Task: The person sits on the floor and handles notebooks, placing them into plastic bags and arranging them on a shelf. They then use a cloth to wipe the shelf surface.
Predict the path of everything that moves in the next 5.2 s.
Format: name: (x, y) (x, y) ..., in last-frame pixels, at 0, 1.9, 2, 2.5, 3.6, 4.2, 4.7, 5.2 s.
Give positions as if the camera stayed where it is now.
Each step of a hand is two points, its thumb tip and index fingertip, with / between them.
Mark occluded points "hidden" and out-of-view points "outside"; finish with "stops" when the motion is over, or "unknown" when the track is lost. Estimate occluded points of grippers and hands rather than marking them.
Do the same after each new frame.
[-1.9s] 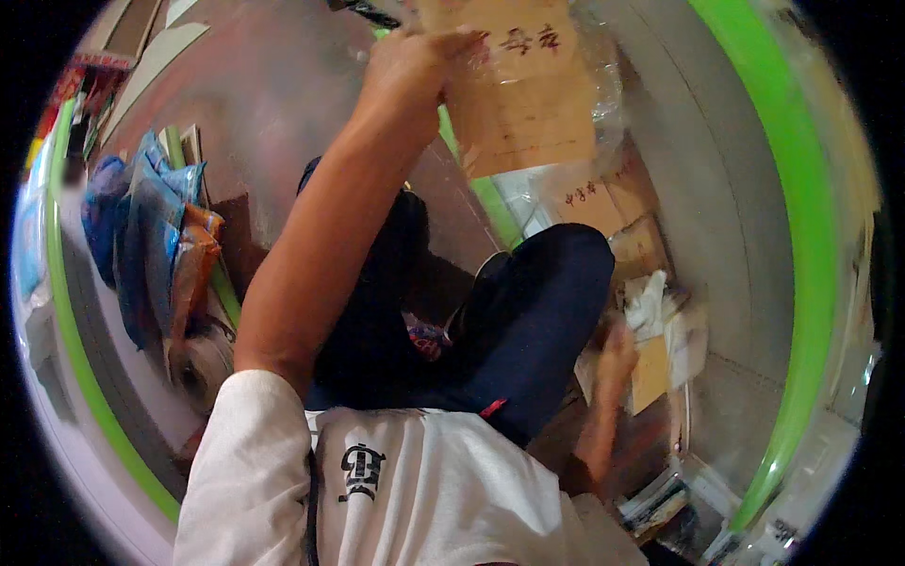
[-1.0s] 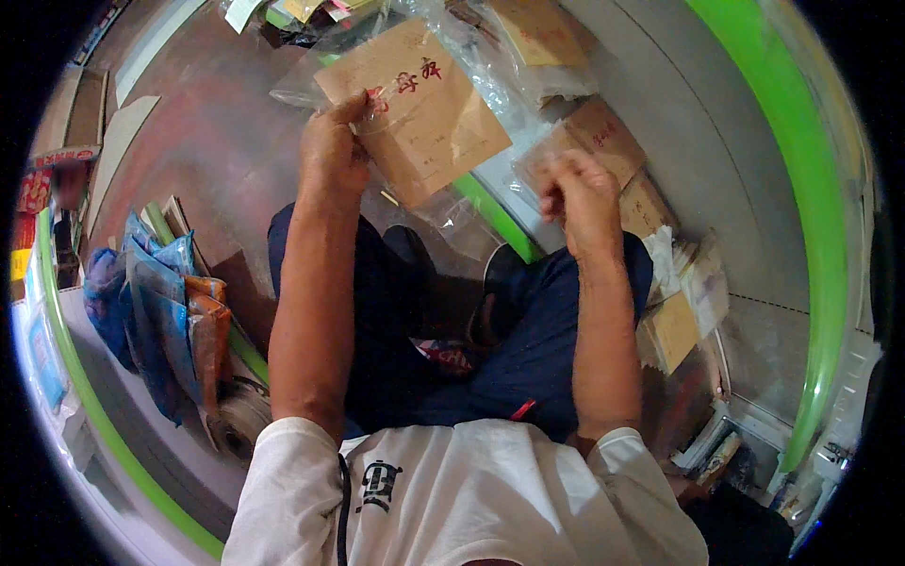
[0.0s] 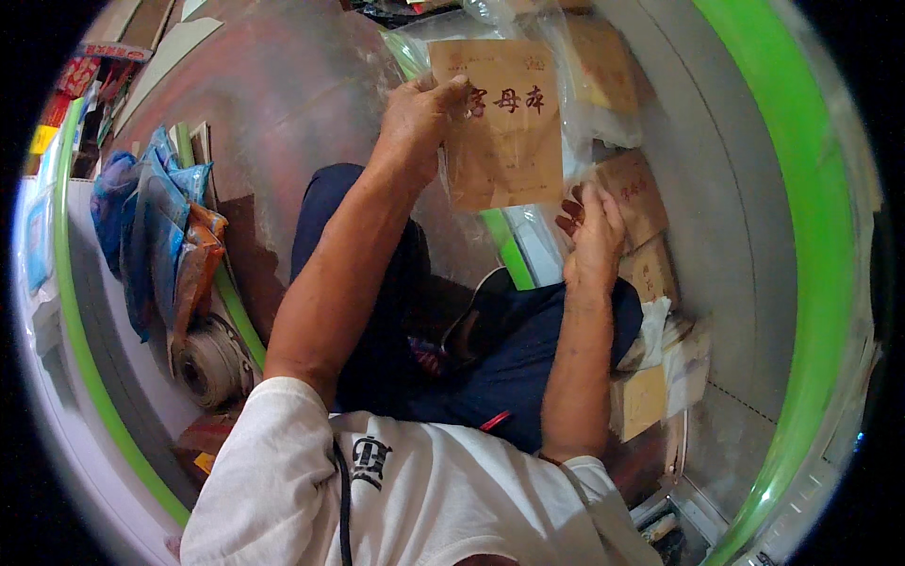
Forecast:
brown notebook pack in clear plastic bag: (498, 123) (541, 144) (545, 149) (542, 182) (540, 197) (564, 197) (534, 167) (527, 145)
left hand: (464, 79)/(468, 83) (478, 99)/(487, 104) (483, 105)/(492, 110) (500, 119)/(502, 133) (495, 160)/(488, 163) (498, 145)/(490, 158) (490, 105)/(496, 115) (480, 90)/(496, 97)
right hand: (591, 187)/(581, 184) (651, 187)/(638, 183) (652, 186)/(638, 182) (640, 182)/(628, 169) (623, 172)/(628, 172) (659, 183)/(647, 175) (611, 177)/(627, 167) (556, 208)/(576, 158)

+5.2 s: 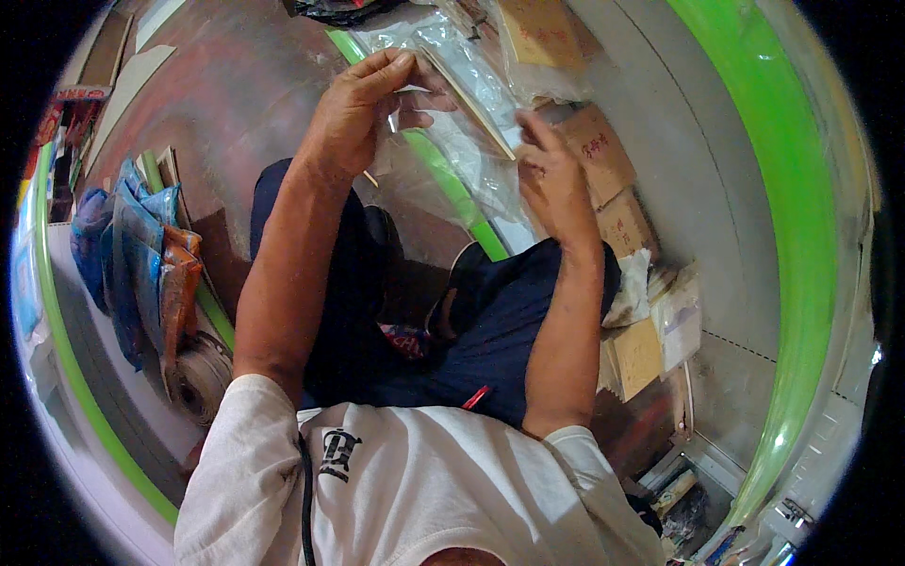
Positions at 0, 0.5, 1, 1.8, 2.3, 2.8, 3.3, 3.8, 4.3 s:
brown notebook pack in clear plastic bag: (467, 106) (454, 121) (480, 156) (477, 188) (467, 158) (452, 129) (473, 139) (441, 100) (493, 111)
left hand: (408, 60)/(427, 65) (399, 55)/(423, 60) (416, 69)/(415, 74) (426, 82)/(432, 94) (409, 71)/(420, 80) (365, 55)/(379, 60) (415, 70)/(415, 77) (349, 52)/(353, 49) (389, 64)/(401, 60)
right hand: (508, 166)/(521, 114) (464, 174)/(470, 137) (550, 136)/(548, 122) (543, 142)/(548, 107) (548, 124)/(547, 107) (522, 136)/(522, 118) (556, 131)/(540, 127) (543, 143)/(534, 135) (598, 137)/(591, 122)

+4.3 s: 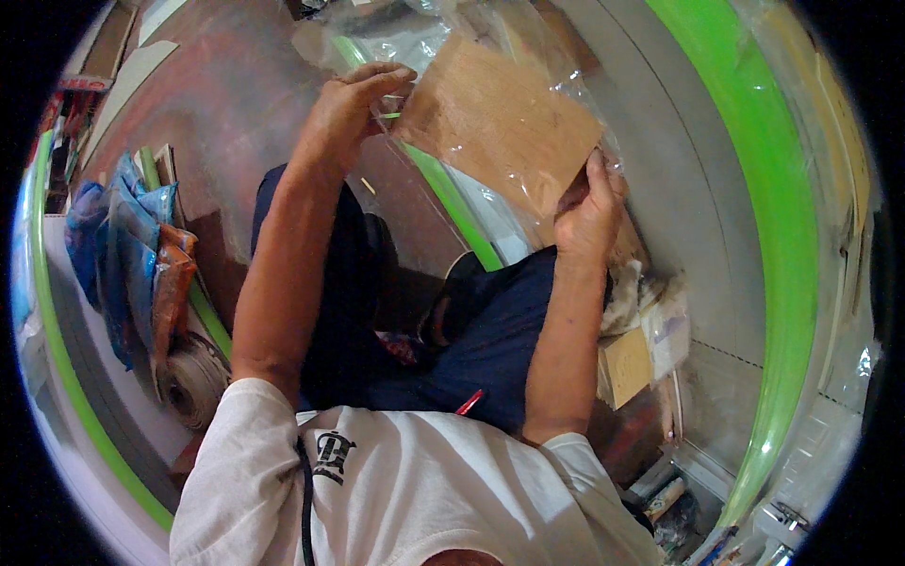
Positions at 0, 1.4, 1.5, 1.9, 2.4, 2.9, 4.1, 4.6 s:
brown notebook pack in clear plastic bag: (498, 125) (495, 153) (487, 153) (474, 172) (463, 195) (432, 176) (419, 161) (400, 125)
left hand: (400, 73)/(411, 70) (299, 81)/(331, 83) (310, 98)/(343, 92) (370, 123)/(384, 94) (413, 174)/(424, 160) (374, 161)/(377, 163) (354, 157)/(359, 155) (347, 137)/(359, 145)
right hand: (596, 153)/(590, 138) (580, 160)/(576, 147) (582, 160)/(578, 144) (565, 162)/(561, 150) (563, 156)/(539, 153) (561, 146)/(536, 152) (552, 157)/(541, 161) (476, 173)/(463, 192)

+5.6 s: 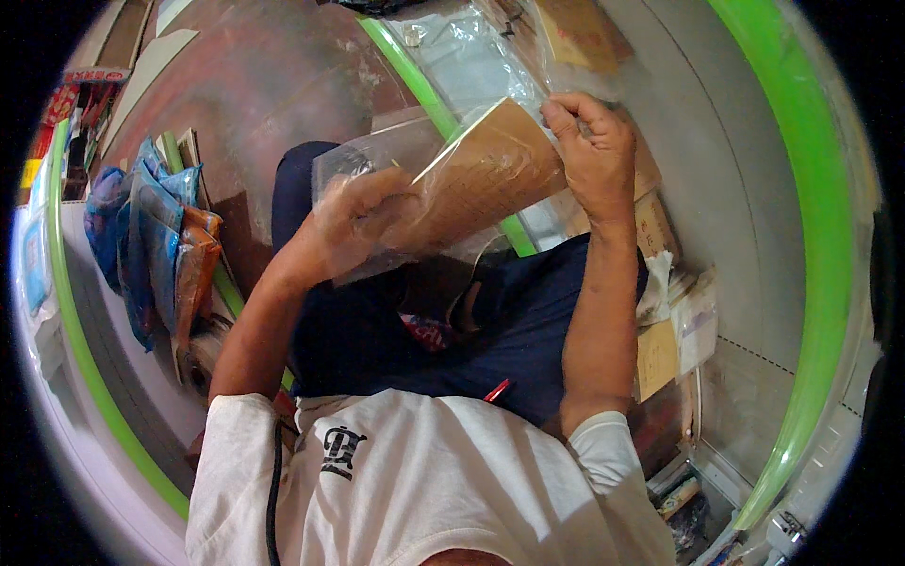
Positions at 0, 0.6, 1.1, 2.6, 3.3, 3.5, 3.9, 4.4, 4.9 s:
brown notebook pack in clear plastic bag: (478, 177) (470, 138) (480, 131) (481, 187) (485, 205) (501, 178) (516, 177) (485, 177) (427, 252)
left hand: (409, 206)/(399, 209) (421, 153)/(427, 159) (445, 159)/(452, 153) (466, 196)/(478, 189) (403, 147)/(386, 112) (424, 152)/(410, 147) (441, 96)/(444, 112) (438, 86)/(440, 94) (412, 171)/(433, 169)
right hand: (554, 111)/(554, 108) (568, 150)/(592, 135) (427, 257)/(460, 230) (447, 244)/(454, 235) (586, 193)/(573, 193) (621, 184)/(607, 181) (659, 168)/(648, 165) (643, 186)/(642, 166) (488, 247)/(490, 225)

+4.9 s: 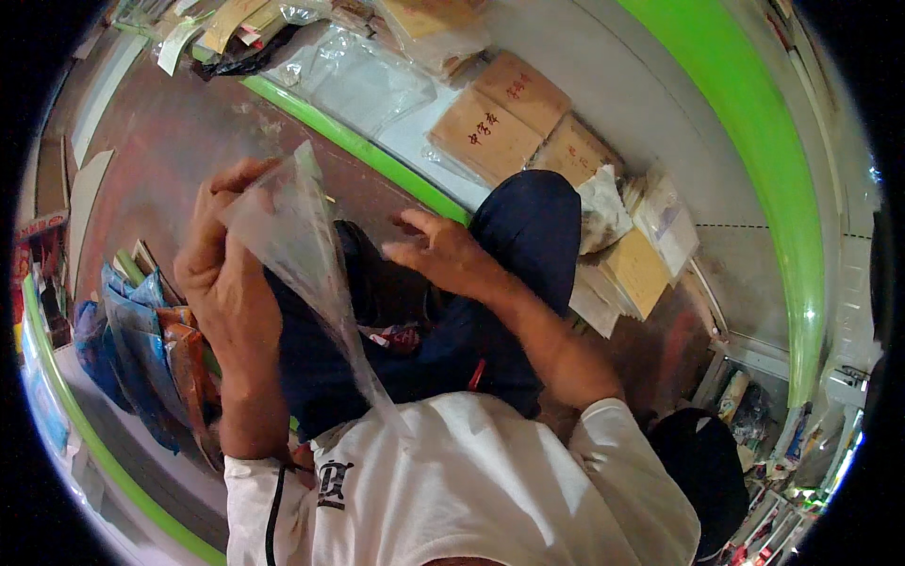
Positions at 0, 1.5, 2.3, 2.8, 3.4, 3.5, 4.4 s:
brown notebook pack in clear plastic bag: (304, 269) (241, 216) (185, 242) (208, 238) (330, 182) (330, 177) (496, 77)
left hand: (261, 209)/(279, 197) (344, 200)/(337, 191) (318, 214)/(326, 203) (292, 191)/(275, 154) (302, 217)/(319, 202) (306, 207)/(321, 196) (318, 90)/(331, 96)
right hand: (400, 236)/(400, 215) (468, 168)/(454, 129) (405, 258)/(403, 200) (449, 192)/(443, 173) (463, 211)/(451, 176) (462, 210)/(452, 174) (556, 105)/(569, 115)

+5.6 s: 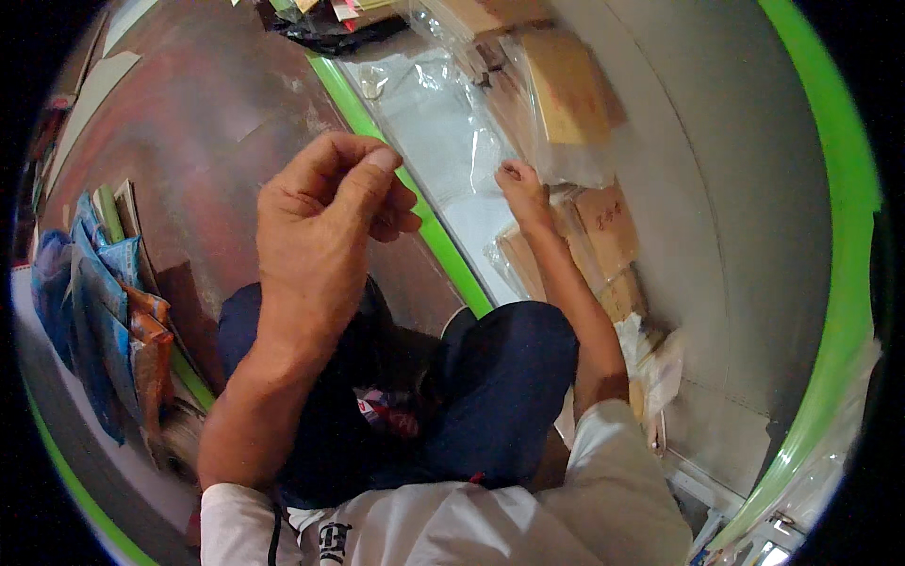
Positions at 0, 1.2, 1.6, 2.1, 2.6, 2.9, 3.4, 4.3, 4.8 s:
yellow notebook pack in clear plastic bag: (566, 88) (587, 104) (624, 250) (674, 513) (707, 356) (710, 342) (630, 288) (625, 300) (563, 457)
left hand: (385, 153)/(394, 164) (426, 151)/(436, 160) (468, 162)/(453, 127) (563, 265)/(539, 240) (566, 199)/(559, 198) (544, 160)/(540, 163) (461, 96)/(476, 101) (461, 149)/(469, 151) (430, 243)/(449, 238)
right hand: (499, 177)/(506, 165) (602, 144)/(604, 144) (638, 220)/(635, 202) (653, 256)/(634, 210) (649, 199)/(622, 176) (606, 204)/(594, 187) (573, 229)/(556, 208) (610, 206)/(574, 203) (573, 258)/(549, 275)

